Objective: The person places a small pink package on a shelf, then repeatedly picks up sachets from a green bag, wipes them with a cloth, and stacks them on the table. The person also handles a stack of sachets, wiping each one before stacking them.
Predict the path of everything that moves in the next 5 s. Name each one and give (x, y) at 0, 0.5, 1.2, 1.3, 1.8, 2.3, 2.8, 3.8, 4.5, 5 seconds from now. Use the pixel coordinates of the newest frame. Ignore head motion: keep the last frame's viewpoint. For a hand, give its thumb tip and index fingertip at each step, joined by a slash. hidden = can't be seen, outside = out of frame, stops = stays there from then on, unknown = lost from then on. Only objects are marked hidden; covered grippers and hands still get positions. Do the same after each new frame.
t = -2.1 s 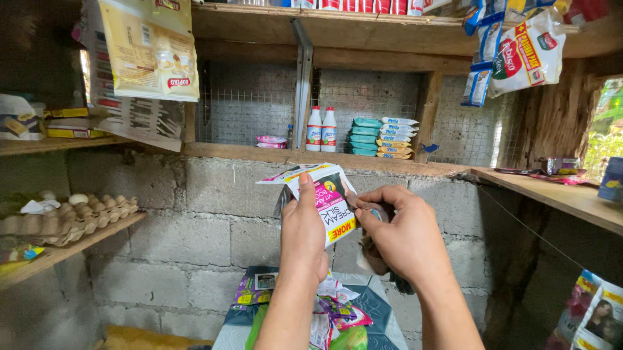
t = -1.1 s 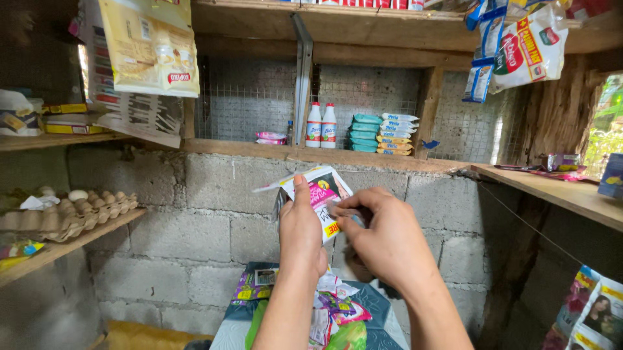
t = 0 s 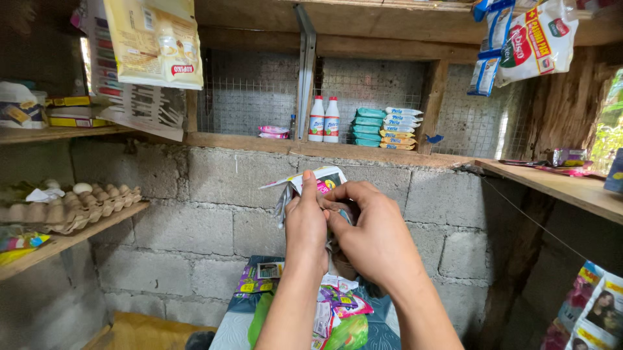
white and pink Cream Silk sachet strip: (320, 194) (327, 196) (331, 197) (330, 194) (331, 194) (335, 195) (336, 196) (319, 190) (312, 197) (313, 197)
grey-brown wiping cloth: (343, 238) (352, 233) (355, 236) (348, 235) (350, 235) (356, 235) (359, 232) (340, 227) (354, 232) (356, 232)
left hand: (306, 170)/(329, 193) (314, 171)/(341, 186) (316, 175)/(343, 188) (315, 169)/(342, 189) (315, 164)/(340, 191) (322, 166)/(345, 189) (320, 167)/(346, 187) (297, 163)/(320, 190) (285, 172)/(313, 174) (288, 172)/(314, 175)
right hand: (333, 216)/(335, 201) (345, 209)/(347, 196) (351, 207)/(352, 194) (343, 209)/(346, 193) (348, 208)/(347, 194) (352, 207)/(354, 192) (352, 205)/(354, 190) (337, 211)/(335, 196) (342, 211)/(343, 199) (345, 212)/(345, 198)

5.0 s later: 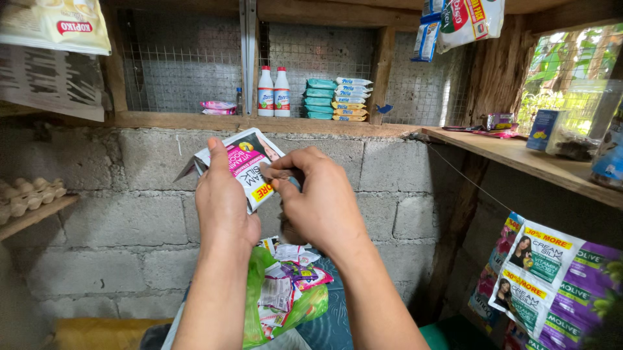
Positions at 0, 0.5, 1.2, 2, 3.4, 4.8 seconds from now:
white and pink Cream Silk sachet strip: (243, 169) (248, 171) (249, 168) (247, 172) (252, 173) (275, 146)
grey-brown wiping cloth: (287, 202) (290, 203) (280, 200) (286, 199) (289, 201) (308, 183)
left hand: (209, 143)/(242, 145) (217, 143)/(252, 150) (223, 138)/(257, 149) (220, 147)/(252, 154) (224, 146)/(257, 158) (283, 166)/(261, 137)
right hand: (274, 182)/(273, 167) (277, 179)/(278, 166) (271, 181)/(272, 168) (276, 176)/(275, 164) (274, 179)/(273, 165) (302, 159)/(307, 143)

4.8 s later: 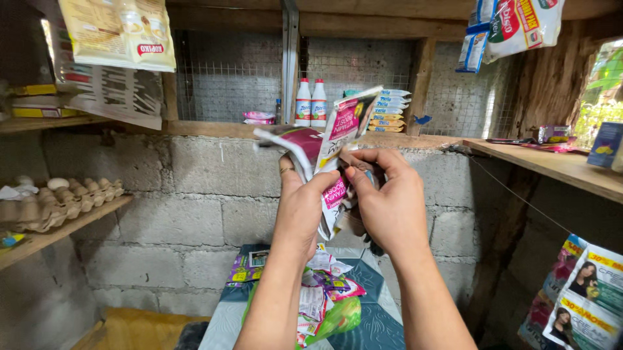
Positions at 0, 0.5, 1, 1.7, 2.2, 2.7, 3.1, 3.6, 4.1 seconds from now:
white and pink Cream Silk sachet strip: (326, 156) (335, 179) (333, 180) (393, 162) (382, 144) (302, 172) (332, 177) (334, 188) (335, 194)
grey-brown wiping cloth: (356, 192) (351, 196) (353, 193) (406, 196) (389, 194) (389, 211) (359, 208) (359, 204) (352, 212)
left hand: (332, 175)/(312, 146) (333, 158)/(342, 148) (322, 146)/(332, 143) (356, 195)/(334, 150) (368, 171)/(366, 171) (269, 152)/(283, 142) (313, 142)/(330, 150) (315, 146)/(322, 142) (314, 148)/(341, 167)
right hand: (351, 169)/(357, 154) (348, 164)/(351, 149) (356, 160)/(357, 145) (430, 159)/(433, 150) (401, 162)/(394, 155) (376, 169)/(376, 159) (361, 153)/(368, 142) (358, 152)/(367, 142) (357, 170)/(359, 161)

